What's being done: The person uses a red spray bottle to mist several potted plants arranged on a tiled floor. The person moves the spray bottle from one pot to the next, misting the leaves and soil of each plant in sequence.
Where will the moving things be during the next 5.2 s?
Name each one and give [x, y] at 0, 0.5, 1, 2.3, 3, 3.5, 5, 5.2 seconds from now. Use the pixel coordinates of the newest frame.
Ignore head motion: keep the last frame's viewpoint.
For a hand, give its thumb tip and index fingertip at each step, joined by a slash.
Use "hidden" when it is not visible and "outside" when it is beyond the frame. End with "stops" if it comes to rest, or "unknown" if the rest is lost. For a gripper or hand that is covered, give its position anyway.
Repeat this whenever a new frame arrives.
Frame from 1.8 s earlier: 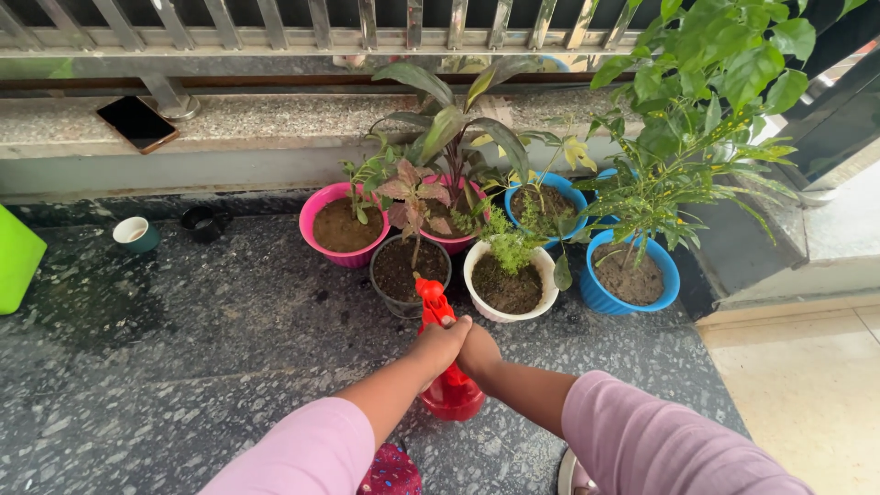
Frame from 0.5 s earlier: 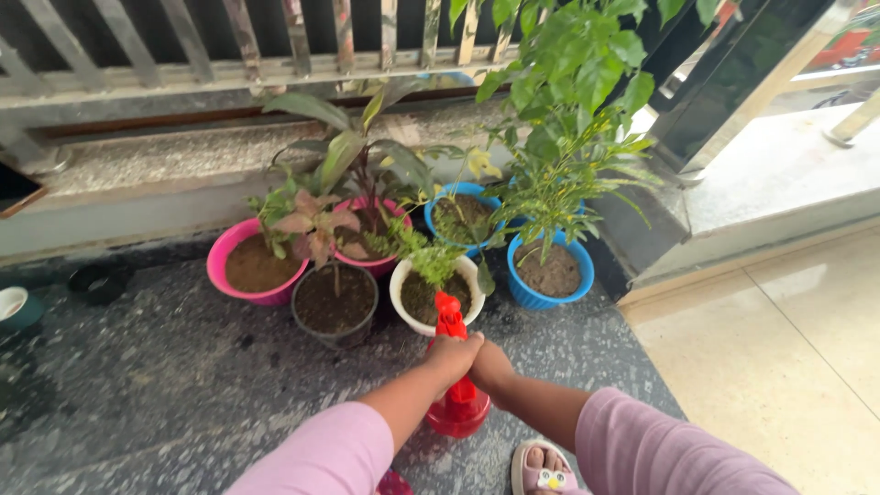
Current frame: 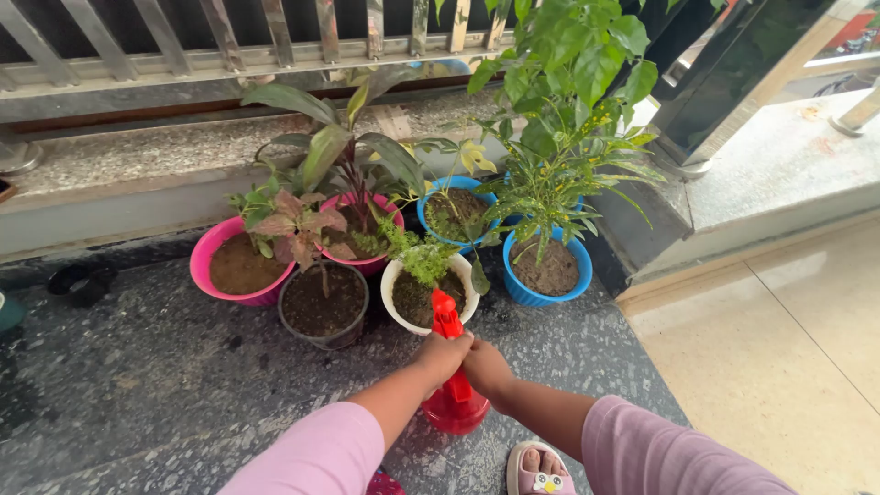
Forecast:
red spray bottle: [454, 374] [458, 376] [453, 379] [371, 376] [371, 363] [376, 331] [455, 358] [495, 352]
left hand: [471, 332]/[464, 343] [480, 332]/[475, 342] [472, 332]/[464, 355] [380, 316]/[386, 342] [383, 304]/[380, 328] [389, 274]/[383, 280] [495, 301]/[477, 312] [523, 301]/[501, 310]
right hand: [456, 349]/[453, 350] [466, 347]/[457, 352] [457, 349]/[450, 354] [359, 333]/[362, 350] [364, 301]/[366, 332] [376, 263]/[375, 294] [475, 286]/[464, 319] [504, 285]/[496, 316]

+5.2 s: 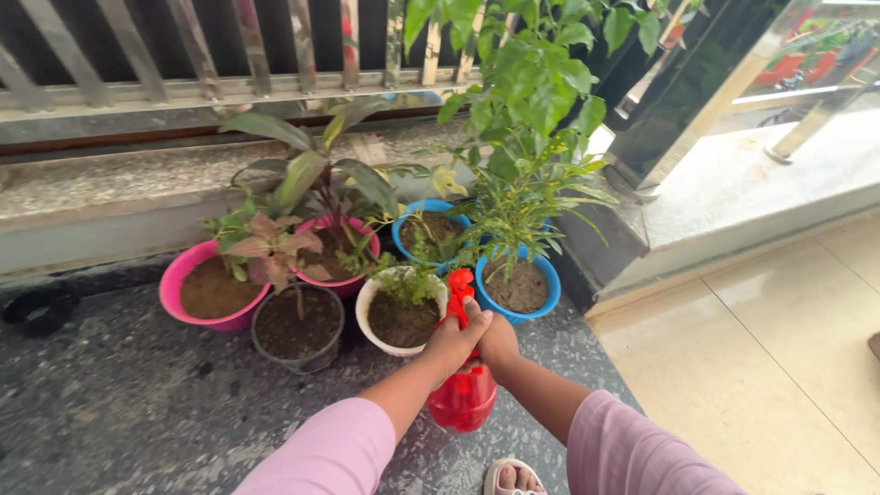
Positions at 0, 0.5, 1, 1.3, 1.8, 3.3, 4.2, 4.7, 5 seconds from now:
red spray bottle: [462, 364] [497, 353] [501, 340] [501, 340] [500, 343] [459, 312] [463, 304] [462, 310] [462, 312]
left hand: [487, 313]/[468, 323] [514, 322]/[513, 327] [520, 318]/[518, 322] [518, 318]/[516, 322] [515, 321]/[512, 324] [443, 266]/[451, 276] [440, 274]/[444, 277] [443, 276]/[450, 285] [445, 276]/[450, 282]
right hand: [469, 298]/[462, 328] [502, 313]/[495, 327] [514, 308]/[503, 319] [512, 311]/[501, 321] [506, 313]/[501, 319] [435, 256]/[440, 279] [430, 255]/[440, 282] stops

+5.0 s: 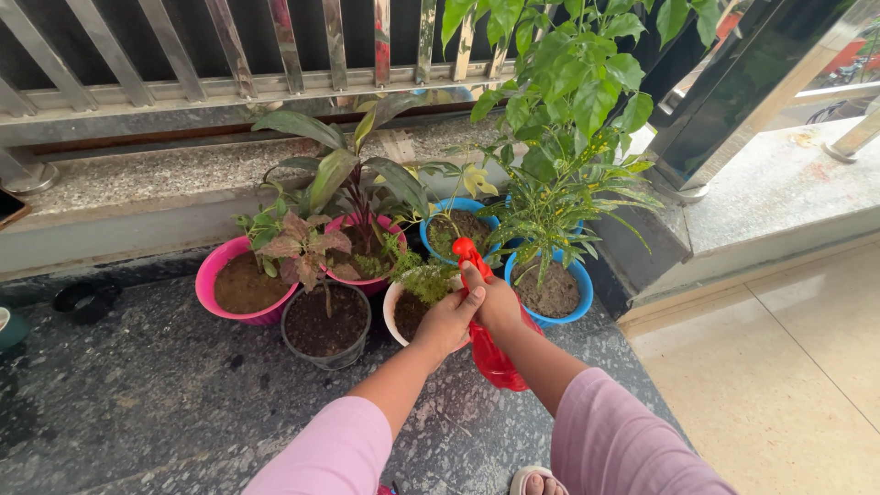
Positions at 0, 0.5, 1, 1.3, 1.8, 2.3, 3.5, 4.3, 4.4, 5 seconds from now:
red spray bottle: [495, 325] [475, 421] [470, 413] [471, 414] [469, 416] [414, 420] [353, 421] [335, 421] [332, 412] [269, 394]
left hand: [480, 288]/[483, 293] [485, 346]/[472, 394] [480, 353]/[471, 385] [483, 354]/[472, 388] [480, 357]/[471, 384] [426, 367]/[412, 382] [372, 352]/[366, 370] [347, 362]/[348, 375] [340, 356]/[343, 369] [279, 341]/[267, 356]
right hand: [470, 267]/[472, 298] [457, 343]/[453, 379] [453, 348]/[444, 376] [456, 347]/[444, 378] [451, 352]/[442, 379] [392, 380]/[392, 380] [346, 360]/[341, 388] [329, 388]/[325, 389] [322, 385]/[320, 385] [265, 353]/[273, 363]

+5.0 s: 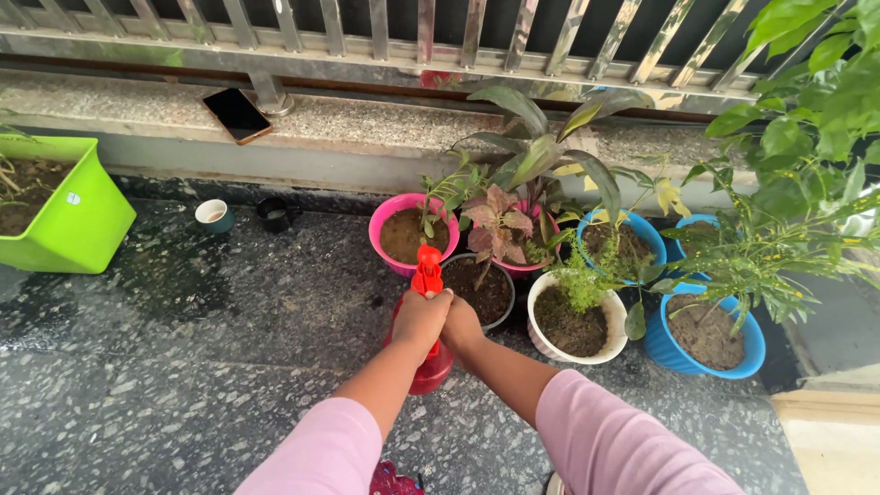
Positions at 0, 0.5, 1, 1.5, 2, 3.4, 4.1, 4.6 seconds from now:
red spray bottle: [424, 334] [429, 335] [432, 336] [465, 392] [538, 371] [530, 333] [534, 340] [555, 383]
left hand: [449, 291]/[428, 300] [453, 286]/[425, 298] [454, 286]/[428, 297] [486, 319]/[479, 333] [583, 313]/[561, 318] [562, 279]/[543, 283] [572, 286]/[552, 291] [601, 335]/[574, 340]
right hand: [428, 297]/[428, 308] [434, 286]/[429, 308] [438, 287]/[432, 299] [465, 330]/[462, 336] [560, 305]/[544, 320] [548, 278]/[535, 290] [557, 284]/[543, 297] [574, 341]/[561, 348]

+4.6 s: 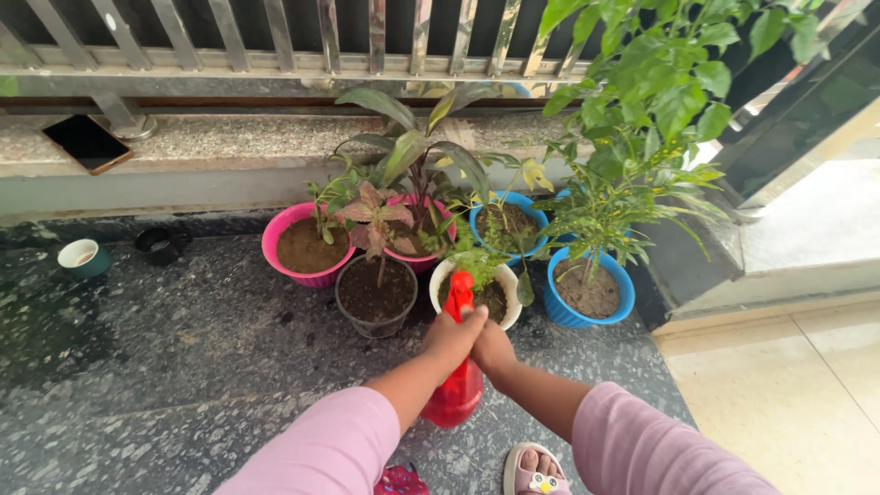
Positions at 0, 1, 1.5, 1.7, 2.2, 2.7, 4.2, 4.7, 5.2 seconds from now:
red spray bottle: [454, 363] [464, 388] [459, 384] [459, 384] [471, 389] [471, 390] [459, 385] [420, 387] [394, 396]
left hand: [482, 309]/[466, 319] [506, 338]/[497, 347] [500, 340]/[487, 350] [498, 343]/[484, 352] [508, 341]/[486, 345] [508, 345]/[481, 357] [493, 340]/[476, 340] [443, 318]/[426, 337] [408, 322]/[395, 346]
right hand: [465, 320]/[458, 329] [480, 337]/[465, 368] [474, 337]/[458, 363] [472, 336]/[457, 363] [489, 324]/[467, 360] [484, 336]/[464, 363] [470, 337]/[457, 357] [420, 312]/[407, 342] [389, 319]/[379, 343]

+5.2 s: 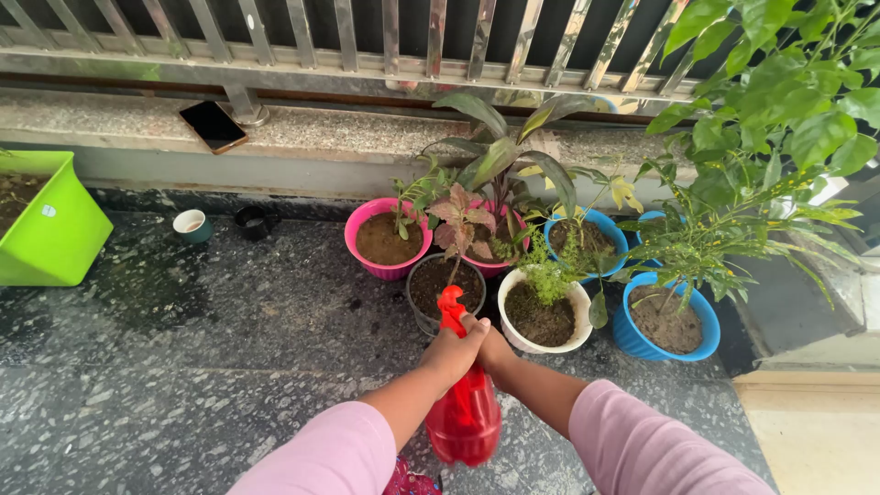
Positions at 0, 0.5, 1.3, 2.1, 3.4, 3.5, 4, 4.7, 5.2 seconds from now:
red spray bottle: [461, 391] [466, 383] [474, 382] [431, 349] [426, 330] [439, 341] [518, 329] [519, 325] [502, 319]
left hand: [484, 321]/[466, 342] [487, 324]/[474, 337] [489, 323]/[473, 338] [443, 277]/[421, 291] [426, 265]/[415, 285] [438, 268]/[426, 288] [527, 252]/[514, 274] [560, 240]/[519, 249] [549, 261]/[514, 257]
right hand: [464, 315]/[451, 336] [461, 323]/[456, 339] [468, 318]/[464, 345] [436, 266]/[431, 303] [425, 253]/[425, 288] [435, 255]/[437, 292] [524, 242]/[523, 263] [531, 230]/[509, 245] [513, 251]/[519, 251]

